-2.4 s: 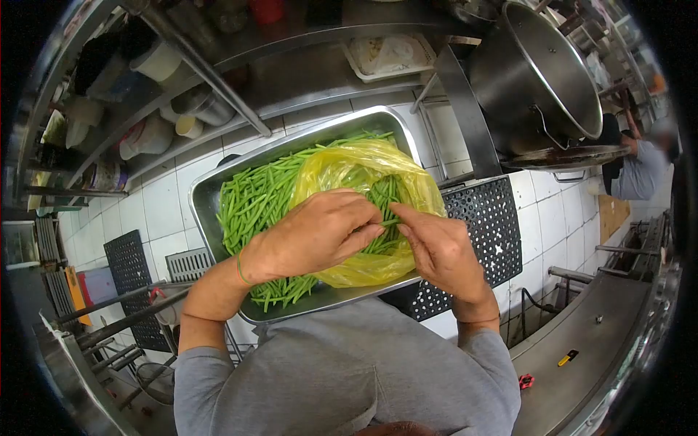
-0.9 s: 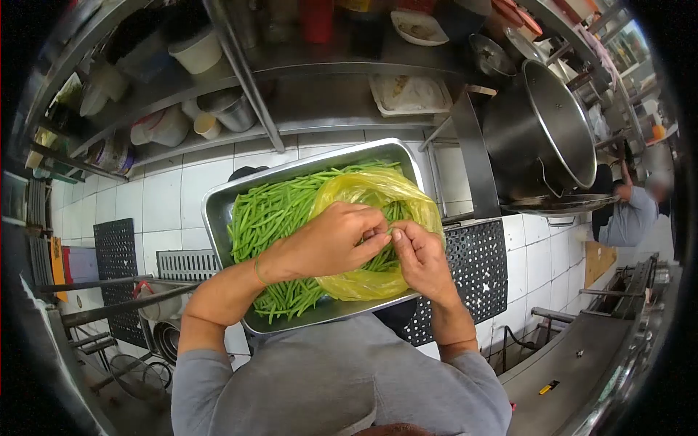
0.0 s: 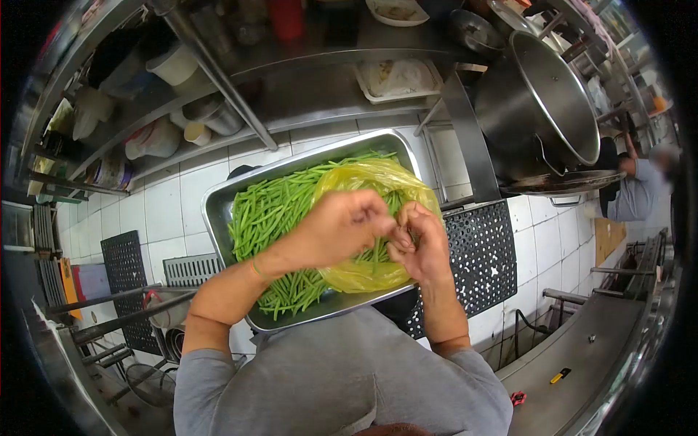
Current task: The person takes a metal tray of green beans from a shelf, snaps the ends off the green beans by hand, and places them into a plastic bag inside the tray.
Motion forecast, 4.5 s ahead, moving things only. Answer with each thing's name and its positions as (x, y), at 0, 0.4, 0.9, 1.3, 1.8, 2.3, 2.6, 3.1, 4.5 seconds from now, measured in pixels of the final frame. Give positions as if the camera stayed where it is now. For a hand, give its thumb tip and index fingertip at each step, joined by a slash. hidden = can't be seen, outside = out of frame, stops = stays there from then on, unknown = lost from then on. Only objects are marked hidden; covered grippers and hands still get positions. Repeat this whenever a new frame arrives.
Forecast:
green bean: (369, 213) (365, 209) (358, 197) hidden hidden hidden hidden hidden hidden
green bean: hidden hidden hidden hidden hidden hidden hidden (382, 251) (368, 260)
left hand: (390, 228)/(382, 230) (367, 177)/(364, 182) (357, 169)/(355, 173) (407, 298)/(409, 291) (290, 230)/(285, 212) (346, 256)/(347, 243) (342, 248)/(342, 241) (381, 269)/(372, 261) (371, 251)/(373, 260)
right hand: (411, 204)/(402, 221) (389, 229)/(373, 240) (386, 241)/(373, 249) (380, 235)/(377, 244) (435, 227)/(431, 227) (378, 247)/(371, 237) (378, 251)/(373, 242) (392, 246)/(384, 242) (408, 227)/(403, 238)

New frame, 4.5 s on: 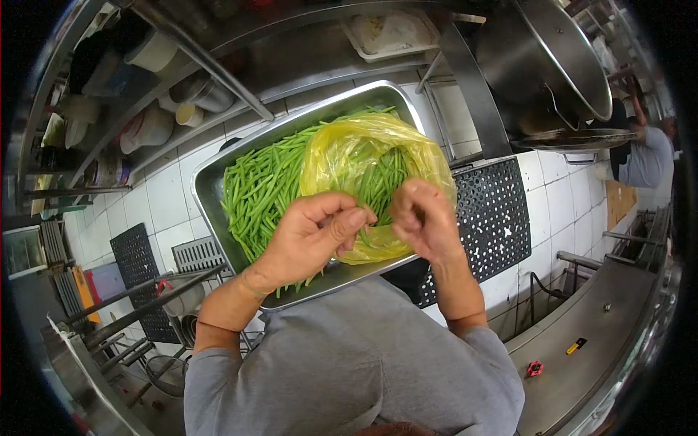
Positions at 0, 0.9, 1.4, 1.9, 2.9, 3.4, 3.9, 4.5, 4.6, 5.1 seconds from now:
green bean: (363, 227) (302, 181) (272, 159) hidden hidden hidden hidden hidden hidden hidden
left hand: (366, 216)/(370, 227) (369, 223)/(363, 219) (270, 178)/(265, 167) (329, 226)/(327, 208) (336, 262)/(338, 250) (366, 228)/(366, 210) (384, 225)/(380, 212) (363, 217)/(354, 214) (360, 213)/(350, 212) (337, 172)/(337, 172)
right hand: (409, 187)/(404, 200) (366, 231)/(366, 242) (416, 225)/(403, 226) (400, 193)/(402, 178) (399, 192)/(405, 189) (400, 195)/(409, 197) (386, 201)/(387, 198) (374, 215)/(380, 208) (370, 210)/(377, 204) (420, 184)/(416, 184)

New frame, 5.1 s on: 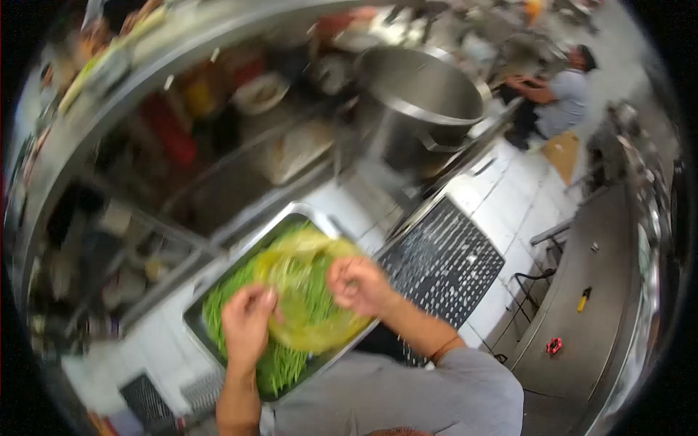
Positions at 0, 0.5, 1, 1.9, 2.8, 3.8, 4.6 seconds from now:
green bean: hidden hidden hidden hidden (288, 296) (249, 293) (280, 303)
left hand: (273, 294)/(275, 293) (253, 276)/(256, 271) (258, 277)/(259, 273) (233, 303)/(227, 291) (285, 311)/(284, 317) (239, 288)/(246, 283) (264, 308)/(264, 303)
right hand: (340, 277)/(336, 279) (304, 296)/(296, 307) (306, 303)/(302, 310) (314, 306)/(310, 301) (310, 278)/(297, 266) (322, 255)/(329, 275) (301, 297)/(299, 303)

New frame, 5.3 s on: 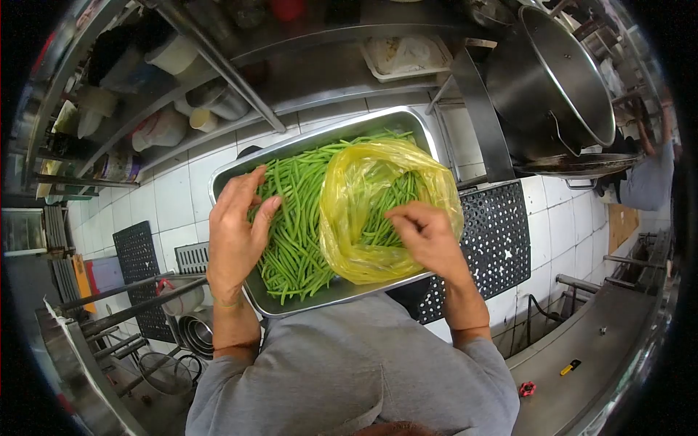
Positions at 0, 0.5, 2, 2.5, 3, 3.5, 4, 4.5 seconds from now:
green bean: hidden hidden (363, 256) (346, 262) (336, 257) (336, 274) (330, 212) (374, 311)
left hand: (275, 200)/(265, 171) (267, 217)/(264, 202) (379, 234)/(365, 260) (364, 235)/(356, 262) (352, 234)/(343, 262) (357, 241)/(355, 259) (340, 217)/(337, 207) (375, 283)/(390, 282)
right hand: (407, 216)/(396, 216) (382, 247)/(378, 235) (399, 211)/(387, 196) (391, 219)/(382, 196) (387, 228)/(383, 216) (425, 209)/(415, 216) (368, 237)/(351, 246) (372, 228)/(364, 233)

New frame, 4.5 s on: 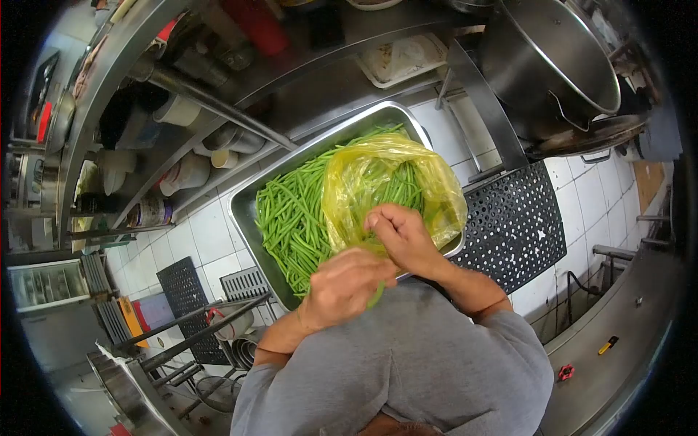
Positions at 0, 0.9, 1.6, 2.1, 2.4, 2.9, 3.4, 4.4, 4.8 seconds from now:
green bean: hidden hidden hidden (346, 195) (349, 213) (378, 223) (375, 230) (372, 227) (369, 257)
left hand: (377, 268)/(386, 264) (296, 216)/(296, 209) (412, 199)/(404, 196) (350, 196)/(346, 197) (339, 200)/(333, 202) (368, 231)/(371, 221) (371, 251)/(371, 241) (369, 236)/(363, 235) (377, 256)/(372, 255)
right hand: (372, 220)/(367, 227) (567, 431)/(591, 411) (595, 397)/(596, 392) (422, 222)/(413, 204) (383, 245)/(371, 237) (385, 222)/(382, 226) (402, 212)/(396, 215) (385, 228)/(380, 220) (387, 217)/(382, 219)

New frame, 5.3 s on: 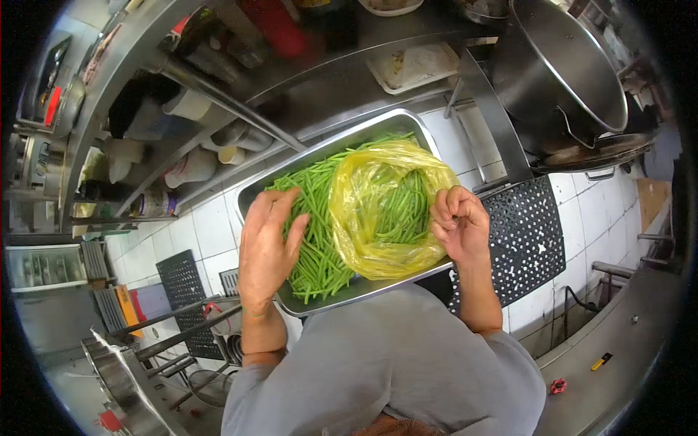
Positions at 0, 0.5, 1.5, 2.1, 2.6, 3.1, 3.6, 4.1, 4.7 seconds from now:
green bean: hidden hidden (367, 202) (369, 195) (363, 190) (379, 203) (384, 208) (389, 214) (388, 224)
left hand: (304, 214)/(300, 191) (417, 226)/(408, 223) (358, 200)/(354, 193) (370, 202)/(366, 203) (362, 195)/(359, 194) (370, 214)/(367, 203) (402, 259)/(408, 242) (378, 225)/(378, 221) (373, 236)/(376, 233)
right hand: (454, 208)/(455, 211) (462, 212)/(451, 216) (383, 234)/(379, 229) (386, 226)/(385, 225) (386, 230)/(383, 223) (398, 214)/(394, 214) (421, 193)/(417, 203) (421, 194)/(413, 202) (397, 223)/(393, 214)

